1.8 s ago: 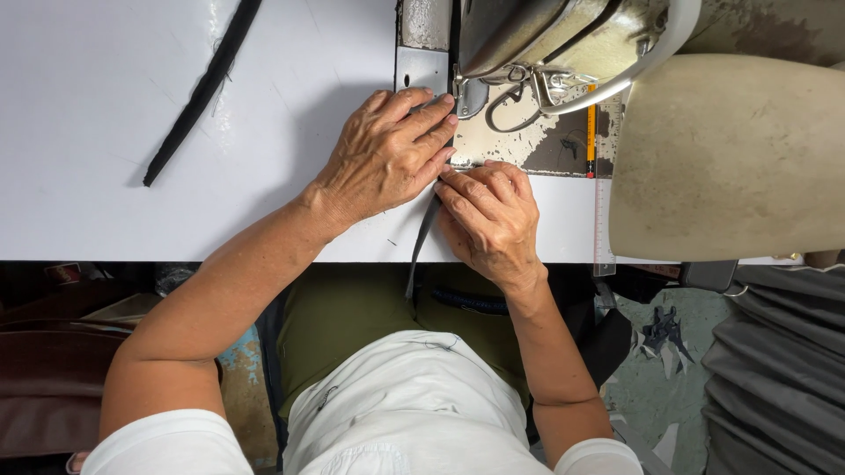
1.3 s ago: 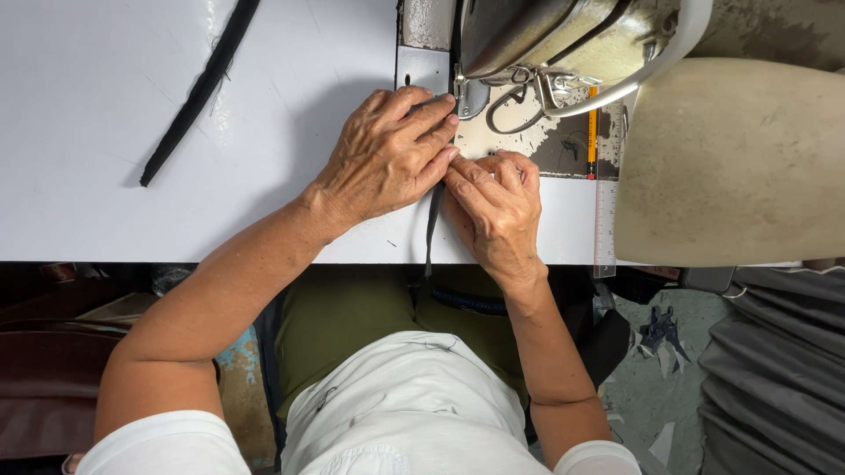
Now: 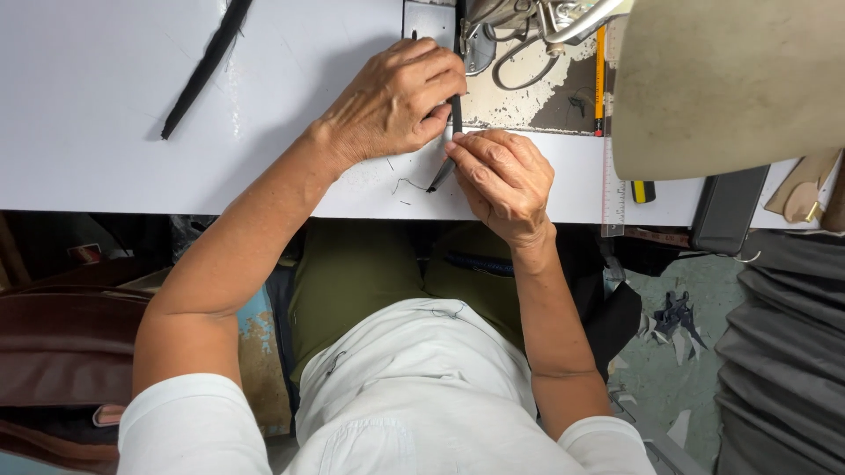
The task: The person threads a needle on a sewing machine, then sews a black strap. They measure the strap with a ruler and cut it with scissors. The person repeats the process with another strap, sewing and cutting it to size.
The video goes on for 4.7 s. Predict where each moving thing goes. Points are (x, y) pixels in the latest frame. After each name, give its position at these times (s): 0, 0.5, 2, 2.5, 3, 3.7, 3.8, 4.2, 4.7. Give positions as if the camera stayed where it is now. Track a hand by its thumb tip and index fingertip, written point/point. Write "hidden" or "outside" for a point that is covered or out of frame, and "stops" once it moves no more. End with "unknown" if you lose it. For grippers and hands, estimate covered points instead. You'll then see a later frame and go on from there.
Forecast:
narrow black strap: (457, 112) (459, 86) (459, 74) (460, 69) (461, 60) (460, 51) (460, 49) (460, 33) (460, 11)
left hand: (437, 96)/(454, 90) (447, 99)/(443, 124) (457, 123)/(449, 129) (460, 121)/(456, 124) (434, 115)/(458, 115) (428, 110)/(447, 113) (429, 110)/(447, 115) (427, 109)/(450, 109) (426, 102)/(457, 76)
right hand: (457, 157)/(447, 149) (513, 119)/(482, 95) (481, 97)/(460, 88) (486, 96)/(463, 77) (487, 82)/(466, 63) (481, 90)/(458, 82) (482, 89)/(458, 79) (485, 85)/(462, 72) (495, 87)/(471, 57)

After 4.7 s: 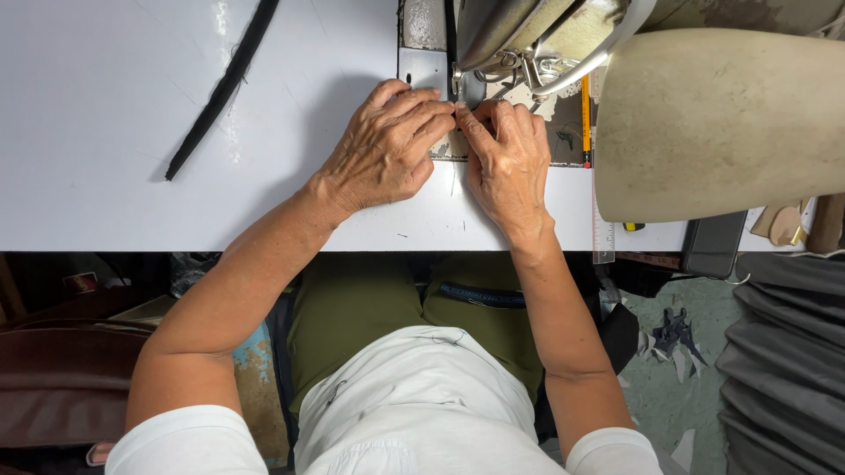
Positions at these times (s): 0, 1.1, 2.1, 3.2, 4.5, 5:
narrow black strap: (450, 59) (450, 41) (264, 103) (252, 129) (276, 143) (283, 152)
large metal scissors: (520, 84) (520, 84) (542, 118) (463, 218) (559, 164) (573, 200)
left hand: (419, 141)/(448, 118) (422, 24)/(453, 22) (349, 133)/(340, 159) (345, 149)/(335, 177) (382, 164)/(376, 174) (386, 171)/(373, 180)
right hand: (485, 126)/(461, 100) (524, 148)/(517, 117) (543, 138)/(546, 119) (490, 261)/(484, 232) (545, 186)/(534, 161) (431, 189)/(437, 194)

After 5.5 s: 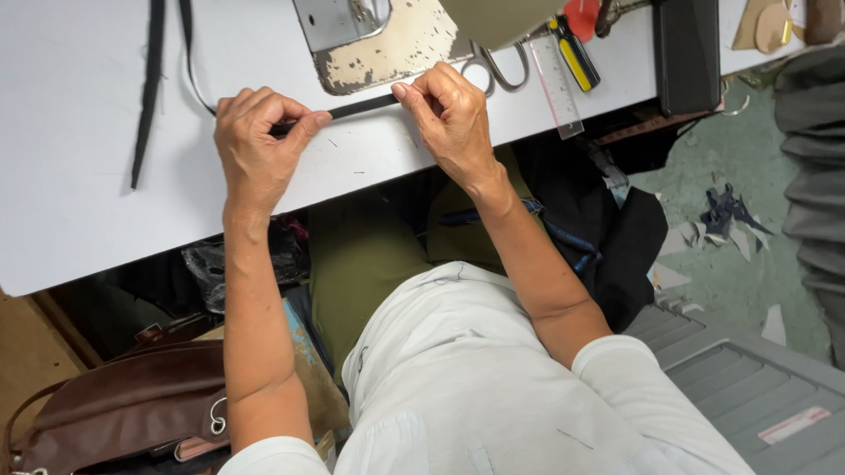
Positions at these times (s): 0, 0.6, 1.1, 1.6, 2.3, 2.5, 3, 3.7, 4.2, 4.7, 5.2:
narrow black strap: (218, 113) (212, 112) (209, 116) (225, 131) (225, 135) (213, 139) stops
clear plastic ruler: (552, 73) (563, 68) (583, 98) (456, 148) (463, 123) (444, 108) (447, 102) (448, 128) stops
left hand: (328, 112)/(305, 129) (325, 111)/(306, 125) (320, 110)/(313, 113) (317, 106)/(333, 100) (349, 133)/(345, 122) (338, 123)/(330, 115) (342, 122)/(332, 114) (327, 122)/(325, 121) (339, 135)/(333, 130) stops
right hand: (403, 90)/(420, 107) (562, 120)/(584, 88) (624, 172)/(625, 153) (539, 183)/(533, 171) (536, 126)/(537, 121) (523, 93)/(522, 89) (406, 105)/(404, 89) (409, 128)/(399, 118) (409, 132)/(412, 122) stops

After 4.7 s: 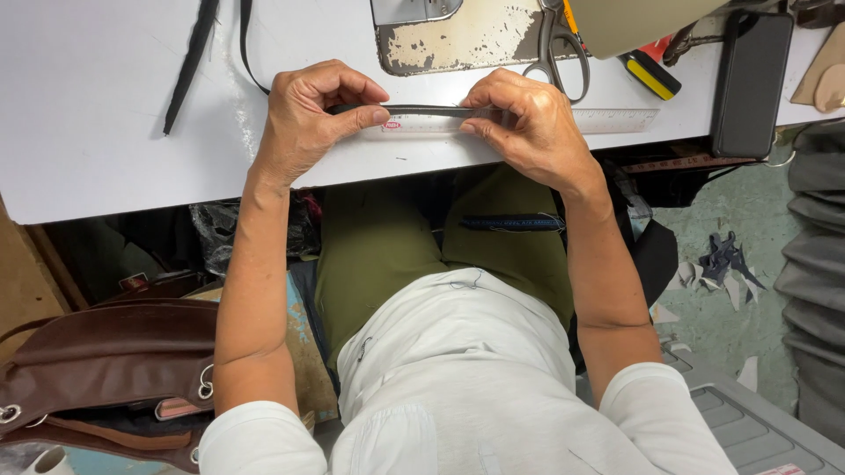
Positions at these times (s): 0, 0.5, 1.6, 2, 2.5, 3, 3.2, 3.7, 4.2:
narrow black strap: (268, 92) (269, 94) (278, 116) (263, 113) (266, 109) (261, 114) (274, 115) (308, 125) (310, 125)
large metal scissors: (553, 33) (553, 33) (553, 33) (553, 33) (551, 14) (527, 123) (486, 196) (466, 169) (461, 161)
clear plastic ruler: (512, 123) (512, 123) (528, 128) (667, 110) (667, 96) stops
left hand: (392, 114)/(383, 102) (394, 116)/(387, 106) (375, 109)/(379, 115) (363, 97)/(362, 108) (368, 97)/(370, 98) (370, 69)/(370, 76) (389, 70)/(387, 80) (428, 96)/(425, 106) (426, 97)/(426, 105)
right hand: (460, 124)/(467, 113) (464, 125)/(467, 116) (474, 124)/(477, 112) (558, 45)/(566, 33) (556, 76)/(559, 64) (523, 181)/(546, 183) (499, 248)/(516, 248) (467, 223)/(495, 229) (461, 220)/(491, 224)

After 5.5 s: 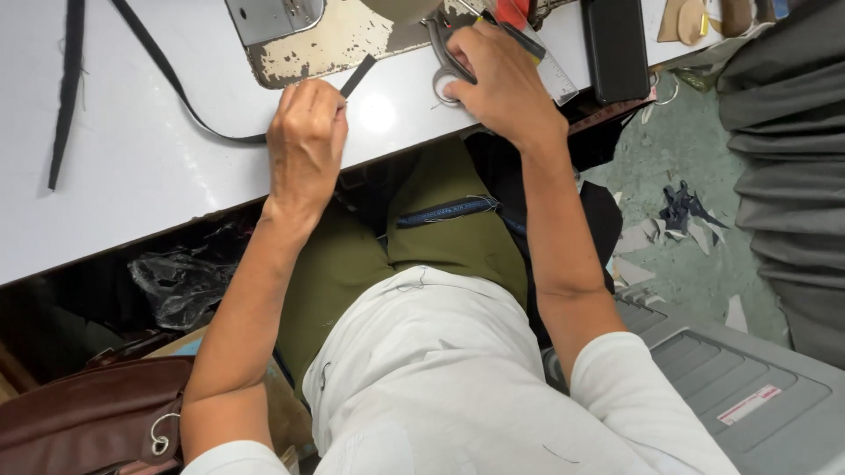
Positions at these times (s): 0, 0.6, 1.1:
left hand: (330, 104)/(336, 102) (315, 107)/(321, 115) (316, 109)/(322, 117)
right hand: (452, 85)/(457, 61) (583, 55)/(640, 45) (584, 40)/outside

